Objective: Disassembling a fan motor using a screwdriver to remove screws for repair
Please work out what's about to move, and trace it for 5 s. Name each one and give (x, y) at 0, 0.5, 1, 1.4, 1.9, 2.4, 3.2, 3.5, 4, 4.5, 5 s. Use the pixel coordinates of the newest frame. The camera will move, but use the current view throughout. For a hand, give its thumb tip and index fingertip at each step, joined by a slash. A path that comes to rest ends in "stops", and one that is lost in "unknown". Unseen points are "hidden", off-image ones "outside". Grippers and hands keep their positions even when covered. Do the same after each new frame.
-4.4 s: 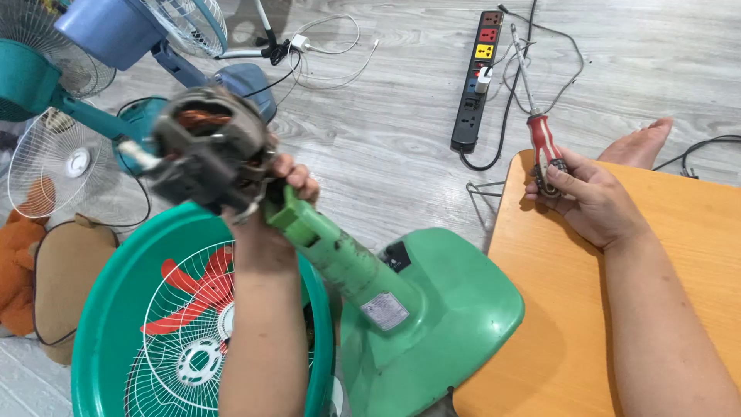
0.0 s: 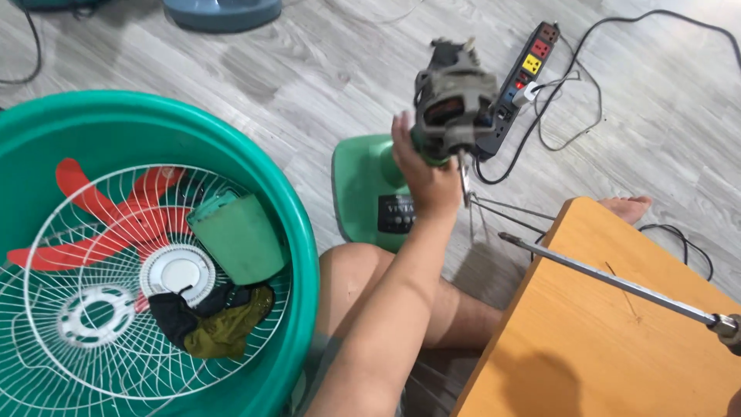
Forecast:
green fan stand with exposed motor: (426, 145) (423, 150) (415, 142) (422, 141) (419, 144) (423, 142) (418, 149) (415, 149) (385, 122) (408, 85) (426, 89)
screwdriver with stars-and-stripes handle: hidden hidden (562, 285) (549, 258) (545, 245) (561, 223) (558, 222) (555, 243) (509, 249) (532, 278) (536, 323)
left hand: (446, 139)/(398, 121) (456, 170)/(413, 105) (448, 156)/(404, 108) (444, 158)/(425, 105) (457, 171)/(425, 111) (463, 162)/(420, 113) (428, 171)/(410, 118) (415, 165)/(409, 125) (400, 124)/(389, 107) (438, 89)/(410, 64) (462, 120)/(429, 48)

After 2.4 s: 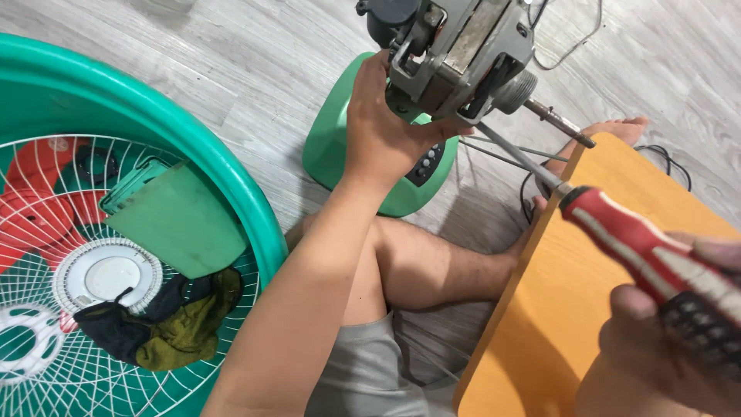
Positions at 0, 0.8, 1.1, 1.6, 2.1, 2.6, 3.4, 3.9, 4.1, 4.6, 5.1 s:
green fan stand with exposed motor: (415, 98) (406, 107) (401, 105) (359, 65) (397, 8) (449, 15) (601, 384) hidden outside outside outside
screwdriver with stars-and-stripes handle: (585, 208) (593, 217) (578, 236) (517, 239) (545, 276) (535, 315) outside outside outside outside outside
left hand: (468, 128)/(413, 54) (419, 136)/(396, 61) (401, 127)/(393, 71) (381, 67)/(365, 42) (442, 16)/outside (504, 80)/outside unknown
right hand: (674, 258)/(661, 237) (653, 288)/(702, 282) (647, 304)/(704, 290) (557, 292)/(592, 298) (609, 352)/(654, 353) (652, 343)/(581, 328) outside outside outside outside outside

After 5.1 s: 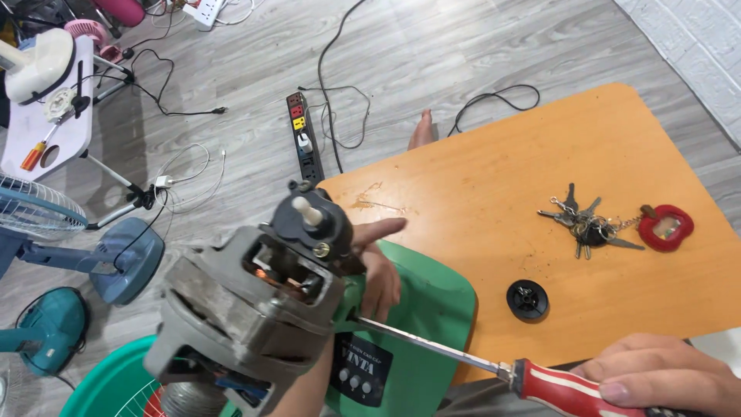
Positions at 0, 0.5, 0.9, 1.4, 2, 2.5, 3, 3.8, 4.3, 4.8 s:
green fan stand with exposed motor: (330, 310) (333, 326) (343, 298) (337, 313) (342, 322) (354, 306) (356, 302) (352, 319) (349, 331) (344, 345)
screwdriver with stars-and-stripes handle: (530, 380) (540, 386) (538, 387) (536, 405) (544, 393) (542, 388) (535, 369) (554, 381) (545, 392) (533, 386)
left hand: (306, 273)/(401, 222) (253, 370)/(327, 293) (320, 340)/(347, 295) (287, 396)/(316, 321) (289, 382)/(310, 308) (300, 380)/(320, 326) (309, 406)/(327, 360) outside/(328, 370) (304, 382)/(332, 306) (302, 386)/(341, 300)
right hand: outside/(614, 390) outside/(624, 395) outside outside outside outside outside/(684, 413) outside outside/(610, 416) outside/(552, 396)

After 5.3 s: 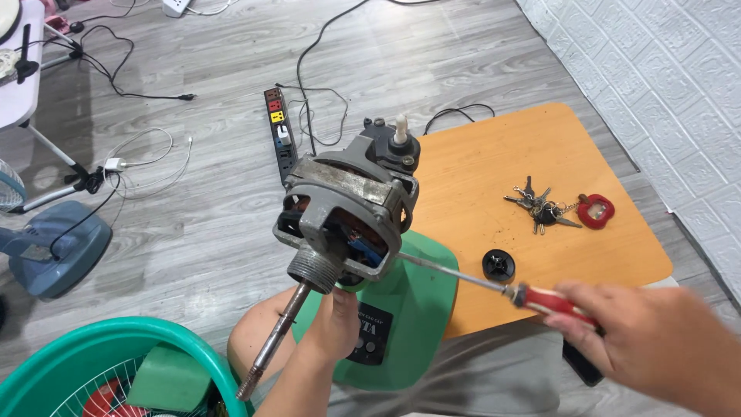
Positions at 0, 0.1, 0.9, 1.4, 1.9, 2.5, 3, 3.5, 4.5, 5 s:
green fan stand with exposed motor: (365, 261) (361, 261) (360, 261) (358, 259) (354, 256) (357, 250) (352, 249) (359, 245) (359, 248) (364, 251)
screwdriver with stars-and-stripes handle: (521, 295) (529, 286) (535, 292) (530, 311) (533, 304) (527, 311) (522, 315) (519, 315) (519, 303) (528, 296)
left hand: (335, 288)/(361, 235) (336, 290)/(360, 235) (331, 298)/(358, 249) (329, 296)/(348, 249) (327, 301)/(334, 266) (338, 290)/(336, 245) (334, 281)/(345, 233) (356, 285)/(351, 253) (354, 291)/(339, 254) (357, 293)/(340, 249)
right hand: (560, 320)/(571, 301) (560, 312)/(575, 264) (672, 299)/(622, 271) (599, 352)/(593, 348) (603, 356)/(669, 361) (594, 373)/(658, 354) (605, 392)/(640, 396) (589, 380)/(635, 369) (594, 357)/(624, 329) (651, 360)/(641, 296)

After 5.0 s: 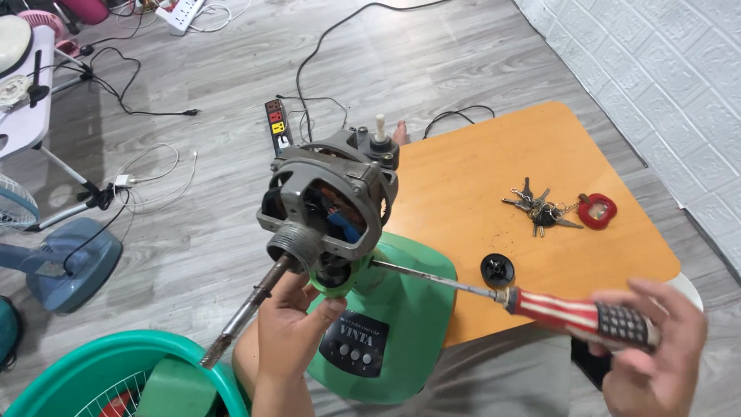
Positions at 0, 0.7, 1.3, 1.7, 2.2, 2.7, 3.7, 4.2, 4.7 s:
screwdriver with stars-and-stripes handle: (515, 301) (514, 318) (514, 293) (506, 294) (505, 295) (510, 317) (568, 373) (498, 369) (536, 327)
left hand: (341, 305)/(324, 262) (343, 307)/(324, 263) (345, 302)/(322, 252) (347, 305)/(329, 255) (344, 310)/(328, 261) (339, 311)/(327, 269) (363, 400)/(345, 393) (406, 393)/(404, 392) (388, 297)/(363, 253)
right hand: (638, 364)/(631, 296) (586, 380)/(626, 363) (613, 330)/(611, 302) (610, 318)/(587, 284) (594, 321)/(592, 307) (582, 363)/(619, 356) outside (652, 357)/(646, 314) (615, 347)/(627, 317)

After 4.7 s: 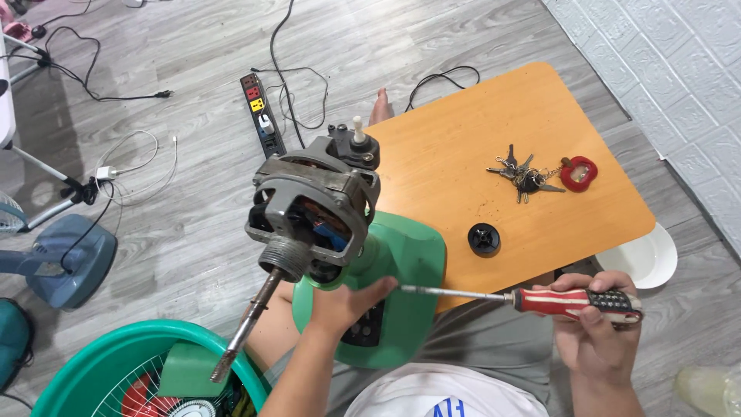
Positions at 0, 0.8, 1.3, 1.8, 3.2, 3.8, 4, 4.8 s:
green fan stand with exposed motor: (342, 255) (310, 227) (309, 231) (340, 227) (335, 199) stops
screwdriver with stars-and-stripes handle: (521, 300) (509, 283) (468, 302) (469, 286) (441, 260) (430, 248) (429, 249) (424, 246)
left hand: (387, 282)/(362, 243) (326, 258)/(322, 233) (307, 259)/(314, 228) (344, 249)/(352, 219) (350, 215)/(349, 187) (352, 212)/(344, 178) stops
right hand: (588, 314)/(599, 287) (571, 296)/(572, 278) (513, 315)/(521, 299) (515, 303)/(520, 290) (474, 284)/(485, 287) (455, 272)/(465, 277) (454, 273)/(465, 279) (437, 280)/(450, 271)

